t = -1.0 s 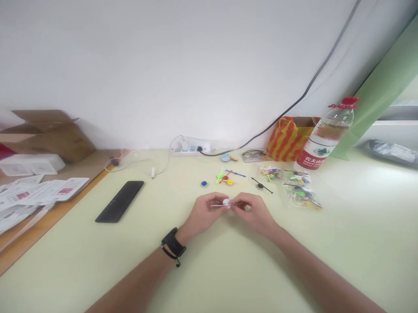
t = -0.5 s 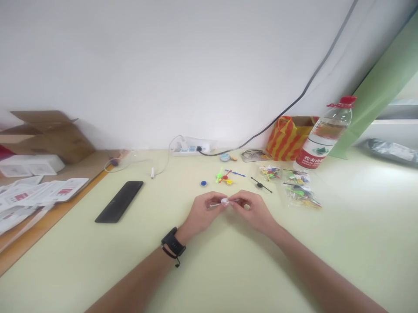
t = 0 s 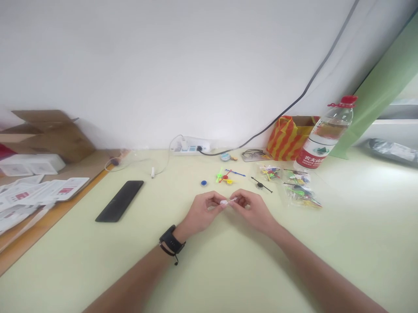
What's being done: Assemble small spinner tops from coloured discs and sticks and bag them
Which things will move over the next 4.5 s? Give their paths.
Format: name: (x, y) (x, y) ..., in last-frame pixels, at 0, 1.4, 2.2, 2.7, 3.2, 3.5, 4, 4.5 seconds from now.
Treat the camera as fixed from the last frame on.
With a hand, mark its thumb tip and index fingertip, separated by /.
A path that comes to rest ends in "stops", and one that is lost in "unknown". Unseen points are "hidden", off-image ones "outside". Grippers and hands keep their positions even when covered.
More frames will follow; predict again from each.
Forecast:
white spinner top: (224, 203) (226, 199) (225, 200) (224, 198) (225, 197) (224, 195) (221, 191) (221, 190)
left hand: (229, 205)/(228, 204) (224, 198)/(225, 193) (226, 200)/(227, 195) (223, 195)/(226, 194) (224, 198)/(226, 193) (224, 199)/(225, 191) (219, 190)/(222, 195) (220, 189)/(221, 195)
right hand: (231, 202)/(231, 203) (237, 193)/(241, 206) (234, 198)/(231, 185) (238, 194)/(252, 216) (234, 196)/(237, 198) (240, 190)/(240, 192) (239, 190)/(239, 180) (239, 187)/(239, 178)

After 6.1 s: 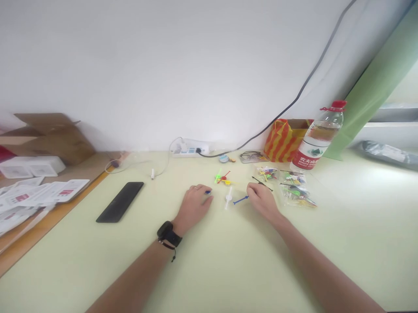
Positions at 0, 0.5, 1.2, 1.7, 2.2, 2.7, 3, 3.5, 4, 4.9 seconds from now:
blue disc: (208, 192) (211, 192) (222, 196) (222, 198) (221, 200) (222, 203) (225, 202) (223, 198) (221, 196) (222, 195)
blue stick: (241, 200) (241, 188) (217, 198) (219, 202) (220, 201) (223, 202) (223, 206) (224, 200) (222, 195) (223, 196)
left hand: (212, 197)/(215, 193) (218, 194)/(215, 191) (228, 202)/(226, 195) (228, 205)/(225, 199) (227, 204)/(225, 199) (228, 207)/(224, 206) (227, 203)/(227, 203) (223, 197)/(223, 195) stops
right hand: (250, 191)/(252, 198) (250, 190)/(245, 187) (230, 200)/(229, 197) (232, 198)/(229, 195) (231, 200)/(227, 198) (231, 202)/(227, 198) (232, 198)/(229, 194) (233, 198)/(229, 183) (232, 197)/(229, 184) (230, 199)/(222, 188)

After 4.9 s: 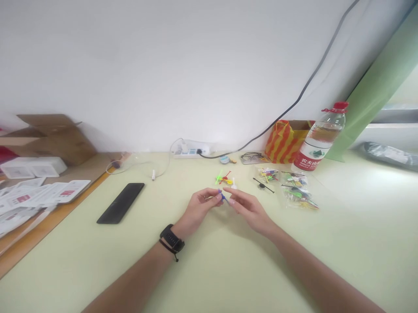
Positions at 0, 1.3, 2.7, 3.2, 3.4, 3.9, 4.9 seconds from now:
right hand: (231, 201)/(223, 190) (233, 198)/(240, 205) (232, 203)/(231, 200) (235, 202)/(230, 201) (235, 199)/(247, 214) (235, 200)/(234, 200) (233, 200)/(232, 200)

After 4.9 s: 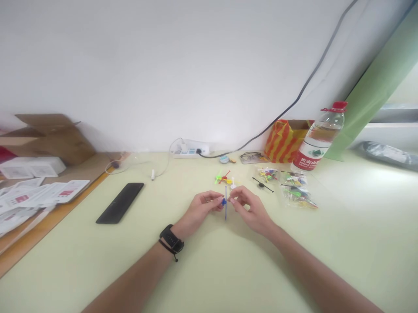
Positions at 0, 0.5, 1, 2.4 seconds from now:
blue disc: (224, 202) (223, 200) (222, 199) (214, 197)
blue stick: (226, 203) (225, 201) (223, 202) (215, 196)
black spinner top: (262, 185) (262, 185) (262, 185) (242, 184)
left hand: (224, 199)/(226, 200) (223, 198)/(225, 198) (221, 196)/(224, 197) (203, 186)/(208, 187)
right hand: (233, 200)/(231, 199) (234, 197)/(229, 196) (234, 194)/(233, 206) (237, 195)/(237, 184)

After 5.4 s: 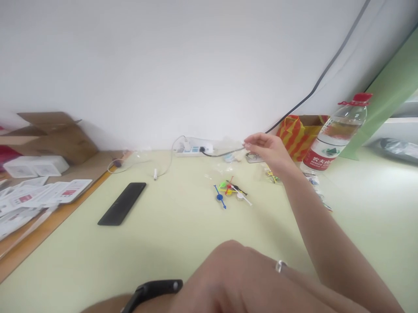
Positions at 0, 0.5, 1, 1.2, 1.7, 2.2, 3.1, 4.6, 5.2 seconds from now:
clear plastic bag: (227, 161) (227, 161) (229, 161) (230, 182) (231, 194) (211, 157) (223, 161) (220, 156) (223, 173)
right hand: (245, 147)/(245, 143) (244, 147)/(244, 143) (242, 148)/(242, 146) (239, 158)/(238, 157) (239, 167)/(234, 163) (238, 177)/(228, 153) (240, 146)/(243, 147) (238, 153)/(231, 157) (256, 159)/(220, 181)

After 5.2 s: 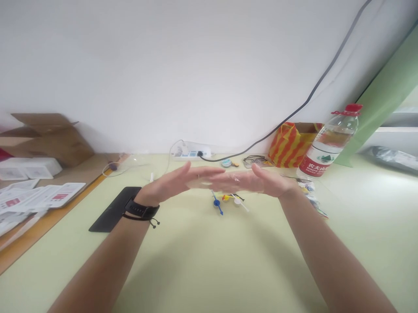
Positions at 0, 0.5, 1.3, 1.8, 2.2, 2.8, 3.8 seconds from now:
blue disc: (217, 203) (217, 203) (231, 176) (236, 166) (224, 173) (206, 185) (194, 190)
blue stick: (217, 203) (217, 203) (222, 213) (234, 167) (222, 174) (206, 184) (194, 190)
green spinner top: (220, 191) (220, 191) (220, 191) (220, 191) (220, 191) (220, 191) (232, 177)
red spinner top: (226, 192) (226, 192) (226, 192) (226, 192) (226, 192) (226, 192) (235, 178)
clear plastic bag: (220, 180) (215, 195) (198, 171) (207, 177) (212, 181) (211, 180) (203, 184)
left hand: (199, 161)/(227, 172) (212, 207)/(232, 187) (197, 175)/(200, 159) (196, 177)/(202, 166) (204, 176)/(218, 172) (202, 175)/(217, 170) (201, 177)/(211, 174)
right hand: (252, 167)/(216, 187) (221, 190)/(205, 207) (218, 204)/(211, 199) (239, 158)/(242, 157) (227, 161)/(230, 161) (233, 163)/(231, 167) (241, 177)/(236, 179)

